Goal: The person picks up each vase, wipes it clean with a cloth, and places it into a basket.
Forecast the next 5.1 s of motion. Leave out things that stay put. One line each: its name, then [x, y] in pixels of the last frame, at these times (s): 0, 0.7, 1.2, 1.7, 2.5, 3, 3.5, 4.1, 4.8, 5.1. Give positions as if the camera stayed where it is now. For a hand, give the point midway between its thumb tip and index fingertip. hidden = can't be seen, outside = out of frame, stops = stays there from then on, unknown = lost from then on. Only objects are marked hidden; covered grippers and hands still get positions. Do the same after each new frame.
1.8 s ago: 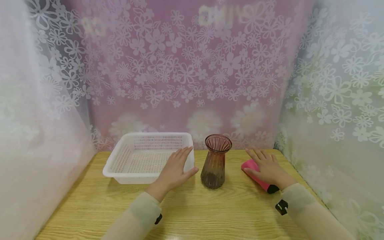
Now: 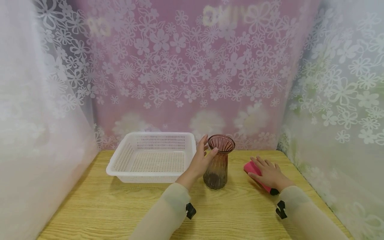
pink cloth with black trim: [260, 177] [260, 177] [259, 176] [258, 178] [261, 169] [257, 162] [248, 157] [237, 158] [231, 159] [231, 162]

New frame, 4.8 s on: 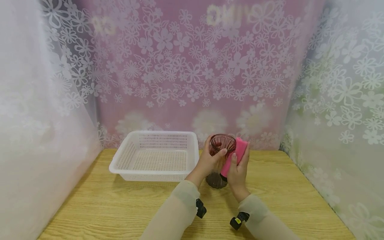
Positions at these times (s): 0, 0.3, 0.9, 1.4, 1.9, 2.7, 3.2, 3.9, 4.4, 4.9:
pink cloth with black trim: [234, 159] [233, 161] [230, 168] [231, 172] [231, 173] [232, 177] [235, 180] [246, 171] [248, 164] [244, 158]
right hand: [246, 148] [245, 150] [240, 152] [238, 154] [237, 156] [237, 160] [236, 163] [250, 154] [253, 145] [255, 140]

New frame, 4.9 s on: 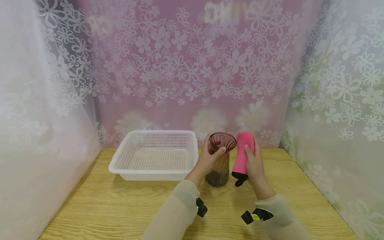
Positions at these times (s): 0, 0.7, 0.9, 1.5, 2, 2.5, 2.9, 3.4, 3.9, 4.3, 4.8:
pink cloth with black trim: [243, 156] [234, 158] [232, 159] [230, 163] [229, 165] [229, 168] [229, 170] [229, 173] [230, 175] stops
right hand: [255, 138] [249, 143] [247, 144] [241, 146] [239, 149] [237, 151] [236, 153] [236, 157] [236, 159] [236, 161] [237, 163]

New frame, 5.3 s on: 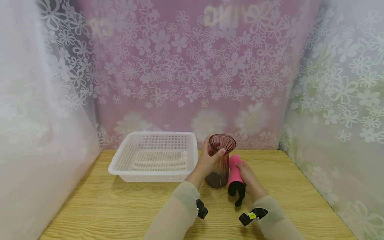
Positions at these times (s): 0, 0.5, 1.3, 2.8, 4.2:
pink cloth with black trim: [236, 175] [242, 168] [242, 159] [231, 159] [228, 166]
right hand: [241, 161] [250, 153] [253, 141] [243, 146] [237, 150]

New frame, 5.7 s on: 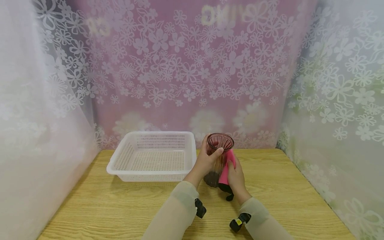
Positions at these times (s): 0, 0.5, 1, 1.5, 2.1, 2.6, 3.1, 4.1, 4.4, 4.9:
pink cloth with black trim: [227, 171] [227, 174] [227, 175] [229, 175] [236, 170] [240, 161] [234, 158] [229, 157] [228, 160] [226, 164]
right hand: [235, 155] [234, 158] [234, 160] [235, 161] [245, 155] [254, 144] [248, 145] [241, 145] [241, 147] [236, 148]

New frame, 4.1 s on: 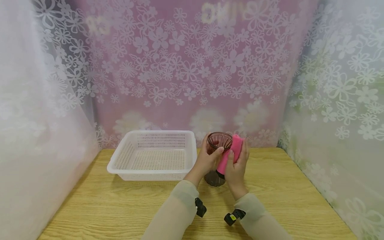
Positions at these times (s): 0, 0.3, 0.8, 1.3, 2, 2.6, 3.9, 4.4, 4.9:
pink cloth with black trim: [229, 156] [229, 160] [227, 163] [227, 166] [227, 170] [228, 174] [232, 175] [237, 170] [238, 167]
right hand: [241, 144] [241, 146] [237, 147] [235, 150] [234, 154] [233, 159] [236, 160] [242, 155] [244, 152]

